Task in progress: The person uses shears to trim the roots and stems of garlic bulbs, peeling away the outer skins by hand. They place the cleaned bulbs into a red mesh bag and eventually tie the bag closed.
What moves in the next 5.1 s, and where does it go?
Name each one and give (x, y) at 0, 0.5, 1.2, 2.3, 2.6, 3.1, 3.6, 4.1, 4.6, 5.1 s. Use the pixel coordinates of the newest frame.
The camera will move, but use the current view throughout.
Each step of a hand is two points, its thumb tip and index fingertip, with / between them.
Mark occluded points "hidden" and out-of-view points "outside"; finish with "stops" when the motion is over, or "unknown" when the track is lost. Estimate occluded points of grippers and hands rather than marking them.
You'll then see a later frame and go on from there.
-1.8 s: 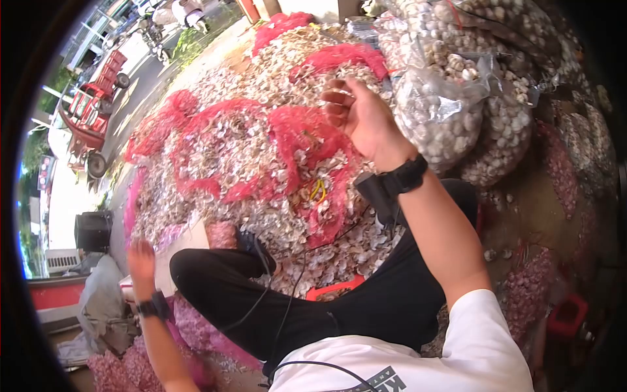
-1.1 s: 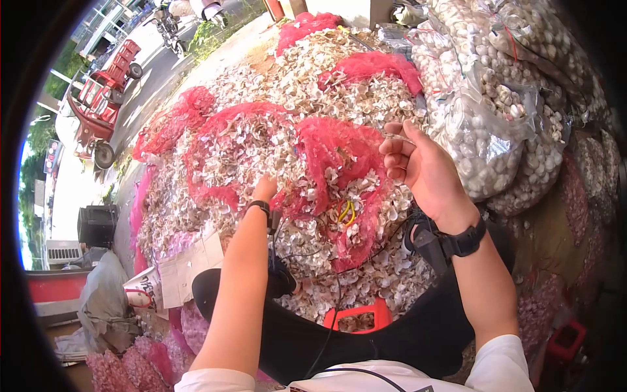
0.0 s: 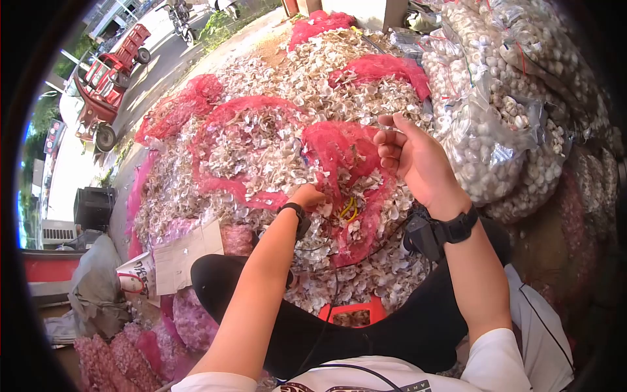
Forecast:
red mesh bag: (345, 171) (351, 190) (319, 168) (319, 168) (319, 168) (340, 182) (296, 169) (300, 175) stops
shears with yellow and red handles: (349, 209) hidden hidden hidden hidden hidden hidden hidden (322, 167) (299, 173)
left hand: (326, 197)/(314, 199) (352, 226)/(340, 227) (241, 175)/(229, 171) (271, 178)/(270, 175) (271, 168)/(268, 166) (299, 181)/(298, 176) (244, 135)/(234, 113) (268, 177)/(262, 165) (276, 163)/(272, 152) (284, 163)/(282, 161)
right hand: (402, 119)/(383, 124) (415, 117)/(398, 119) (374, 147)/(365, 154) (350, 166)/(348, 172) (352, 169)/(349, 174) (378, 130)/(371, 133) (340, 223)/(338, 222) (333, 213)/(344, 208) (323, 170)/(318, 173) (307, 187)/(305, 192)

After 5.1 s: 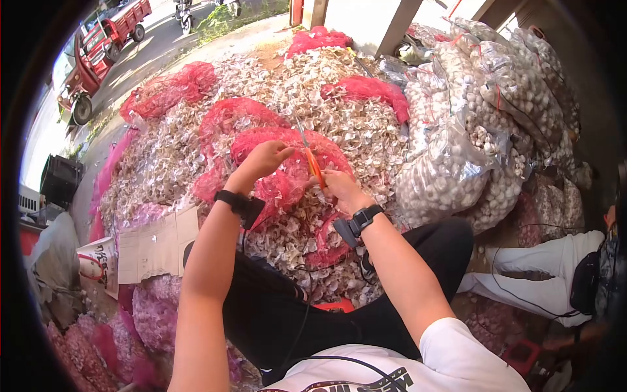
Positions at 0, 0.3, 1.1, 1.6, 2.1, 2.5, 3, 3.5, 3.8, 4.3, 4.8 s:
red mesh bag: (289, 171) (289, 171) (292, 178) (286, 168) (278, 163) (287, 155) (292, 169) stops
shears with yellow and red handles: (312, 160) (291, 155) (241, 155) (245, 141) (248, 143) (254, 143) (253, 143) (243, 145) (245, 142) (242, 141) (248, 146)
left hand: (292, 151)/(287, 151) (294, 140)/(297, 149) (242, 138)/(246, 142) (245, 125)/(246, 130) (246, 129)/(246, 133) (254, 133)/(253, 140) (252, 131)/(250, 136) (242, 133)/(239, 136) (244, 135)/(239, 135) (241, 138)/(236, 137) (247, 144)/(242, 146)
right hand: (313, 175)/(309, 180) (285, 178)/(287, 173) (324, 222)/(328, 225) (341, 130)/(330, 130) (363, 172)/(364, 174) (343, 166)/(338, 165) (346, 204)/(348, 207) (348, 172)/(342, 180) (336, 182)/(350, 187) (314, 192)/(315, 185) (317, 159)/(317, 156)

